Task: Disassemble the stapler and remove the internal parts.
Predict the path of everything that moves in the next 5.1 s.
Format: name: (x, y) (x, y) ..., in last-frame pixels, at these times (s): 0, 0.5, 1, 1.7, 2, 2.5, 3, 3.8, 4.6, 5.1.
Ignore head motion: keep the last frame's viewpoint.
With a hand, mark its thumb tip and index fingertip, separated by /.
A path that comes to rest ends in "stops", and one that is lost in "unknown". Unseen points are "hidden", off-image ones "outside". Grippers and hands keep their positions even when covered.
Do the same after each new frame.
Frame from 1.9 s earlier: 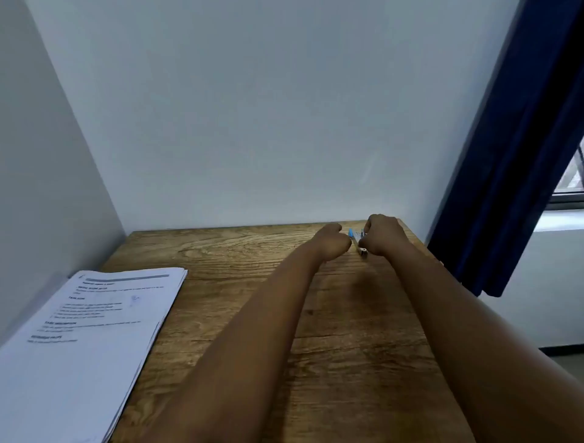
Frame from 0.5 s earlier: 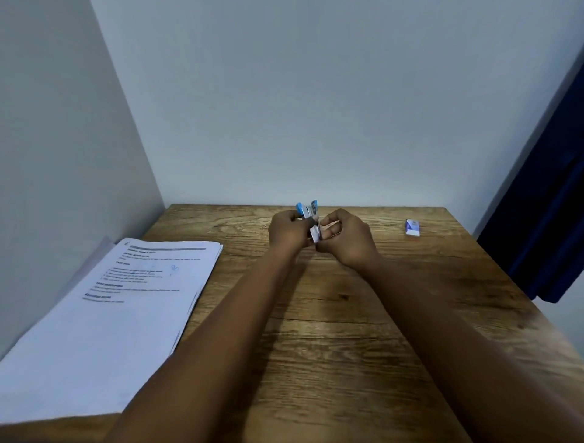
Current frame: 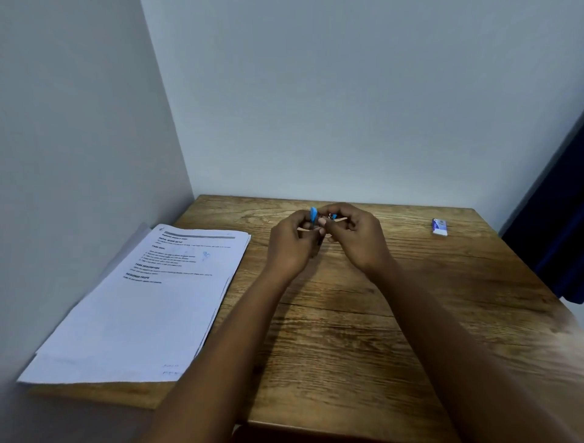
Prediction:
blue and silver stapler: (320, 222) (321, 228) (327, 232) (330, 236) (315, 243) (320, 251) (318, 271) (309, 292) (308, 299) (319, 286)
left hand: (322, 227)/(320, 220) (316, 239)/(319, 228) (324, 241)/(323, 234) (330, 242)/(323, 239) (299, 223)/(295, 220) (301, 235)/(307, 240) (329, 246)/(344, 260) (325, 266)/(344, 275) (322, 273)/(339, 275) (319, 279)/(337, 267)
right hand: (323, 220)/(319, 213) (322, 231)/(319, 224) (337, 234)/(332, 230) (342, 230)/(339, 233) (356, 231)/(349, 228) (365, 233)/(356, 225) (351, 239)/(340, 229) (332, 250)/(323, 245) (323, 254)/(322, 252) (346, 246)/(345, 246)

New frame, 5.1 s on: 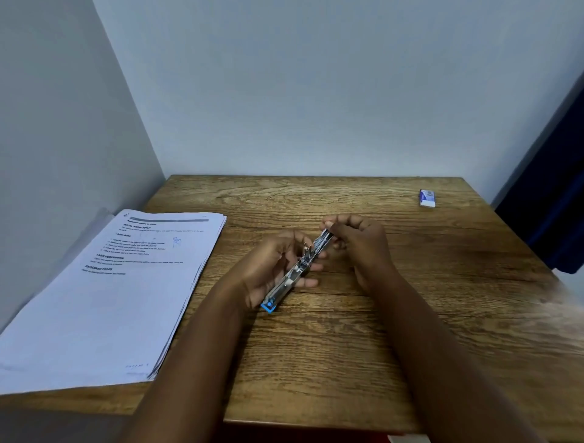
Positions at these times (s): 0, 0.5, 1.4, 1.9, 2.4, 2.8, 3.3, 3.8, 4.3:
blue and silver stapler: (299, 269) (309, 240) (313, 242) (316, 222) (327, 229) (329, 219) (320, 228) (329, 225) (310, 240)
left hand: (298, 260)/(317, 247) (313, 249)/(305, 244) (315, 248)/(315, 239) (308, 241)/(306, 236) (314, 252)/(317, 243) (316, 250)/(318, 226) (310, 239)/(310, 235) (315, 244)/(316, 236) (306, 243)/(299, 224)
right hand: (327, 224)/(326, 224) (336, 215)/(330, 213) (339, 221)/(335, 221) (322, 225)/(310, 221) (332, 223)/(319, 218) (329, 218)/(313, 212) (322, 227)/(317, 217) (327, 226)/(311, 213) (327, 222)/(323, 222)

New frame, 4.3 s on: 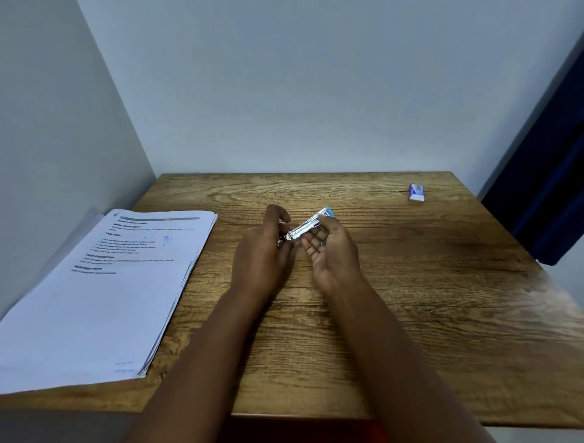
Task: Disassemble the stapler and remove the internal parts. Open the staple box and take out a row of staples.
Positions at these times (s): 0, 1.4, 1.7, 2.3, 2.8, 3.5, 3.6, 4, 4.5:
blue and silver stapler: (294, 233) (300, 237) (318, 265) (306, 283) stops
blue staple box sleeve: (416, 192) (416, 192) (416, 192) (416, 192) (417, 191) (378, 196) (360, 195) (300, 220) (297, 232)
left hand: (296, 238)/(288, 220) (307, 249)/(307, 231) (317, 283)/(323, 264) (347, 236)/(343, 235) (384, 204)/(377, 190) (365, 201)/(375, 199) (348, 206)/(355, 200) (308, 235)/(300, 217) (306, 248)/(295, 229)
right hand: (316, 218)/(312, 217) (332, 228)/(340, 227) (356, 274)/(361, 262) (358, 232)/(364, 239) (411, 199)/(423, 202) (379, 193)/(392, 193) (368, 197)/(373, 196) (317, 221)/(311, 218) (329, 227)/(321, 225)

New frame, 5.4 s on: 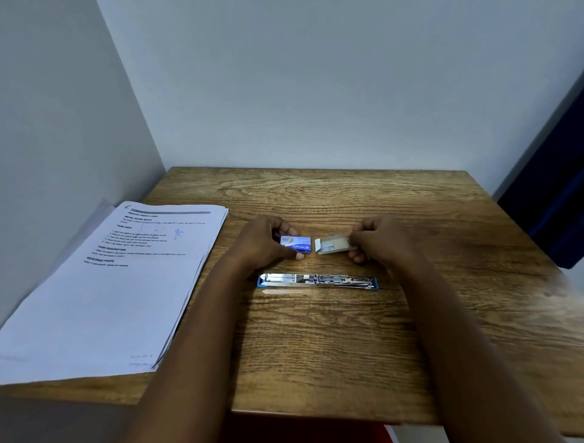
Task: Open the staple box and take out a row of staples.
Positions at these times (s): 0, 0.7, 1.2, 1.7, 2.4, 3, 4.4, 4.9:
blue staple box sleeve: (296, 243) (310, 254) stops
cardboard staple box tray: (334, 244) (330, 234) (328, 237) (326, 238) (317, 237) (320, 239) (322, 236) (323, 235)
left hand: (303, 259)/(296, 238) (330, 247)/(319, 213) (312, 237)/(319, 231) (316, 251)/(317, 230) stops
right hand: (353, 237)/(350, 238) (350, 235)/(347, 232) (349, 237)/(345, 234) (369, 231)/(353, 223) (326, 241)/(330, 230) (323, 233)/(320, 226) (330, 220)/(322, 214) (329, 223)/(324, 214)

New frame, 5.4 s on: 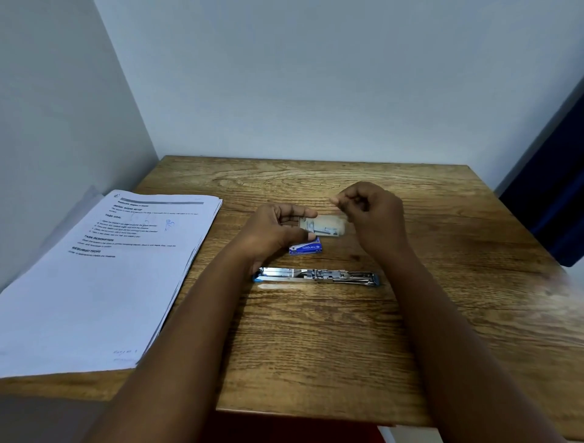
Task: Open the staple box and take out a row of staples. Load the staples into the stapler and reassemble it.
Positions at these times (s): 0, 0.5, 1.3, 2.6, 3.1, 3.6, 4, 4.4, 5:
blue and silver stapler: (315, 275) (315, 275) (315, 275) (315, 275) (315, 275) (315, 275) (315, 275) (334, 274) (291, 258)
blue staple box sleeve: (306, 247) (306, 247) (303, 241) (305, 236) (308, 235) (315, 239) (319, 241) (321, 243) (323, 246)
cardboard staple box tray: (322, 226) (317, 221) (335, 229) (336, 236) (329, 236) hidden hidden hidden hidden
strip of staples: (336, 201) (356, 219) (362, 223) (354, 230) (343, 232) (348, 234) (352, 236) (357, 229) (345, 231)
left hand: (313, 240)/(315, 218) (307, 232)/(308, 215) (312, 259)/(312, 217) (315, 244)/(321, 224) (317, 248)/(317, 222) (327, 253)/(320, 225) (338, 252)/(317, 234) (341, 282)/(339, 269) (326, 245)/(319, 225)
right hand: (333, 195)/(339, 202) (318, 227)/(326, 212) (330, 245)/(335, 224) (325, 248)/(327, 230) (329, 255)/(326, 226) (330, 239)/(329, 230) (334, 226)/(339, 226) (339, 218)/(343, 217) (331, 214)/(334, 224)

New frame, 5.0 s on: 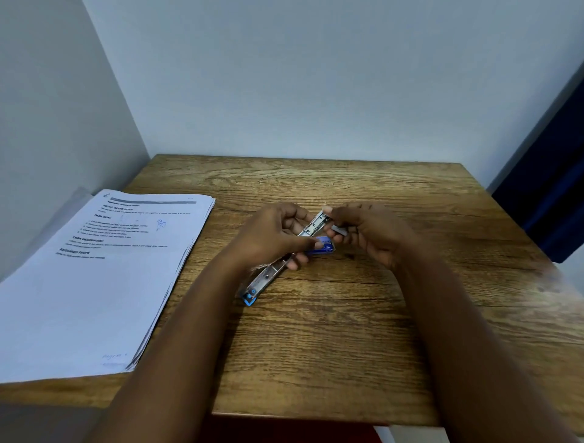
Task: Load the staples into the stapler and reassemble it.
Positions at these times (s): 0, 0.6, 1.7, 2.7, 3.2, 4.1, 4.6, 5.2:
blue and silver stapler: (286, 258) (280, 255) (305, 218) (301, 223) stops
strip of staples: (339, 229) (334, 232) (353, 222) (328, 207) (328, 208) (319, 212) (315, 215) hidden
left hand: (320, 244)/(314, 223) (309, 216)/(318, 232) (313, 224)/(296, 214) (316, 232)/(299, 220) (316, 233)/(299, 221) (309, 230)/(316, 208) (315, 229)/(313, 209) (314, 230)/(297, 215)
right hand: (325, 212)/(329, 223) (315, 212)/(316, 224) (335, 198)/(337, 210) (331, 200)/(324, 196) (330, 196)/(336, 183) (325, 204)/(319, 182) (319, 208)/(319, 202) (322, 215)/(324, 206)

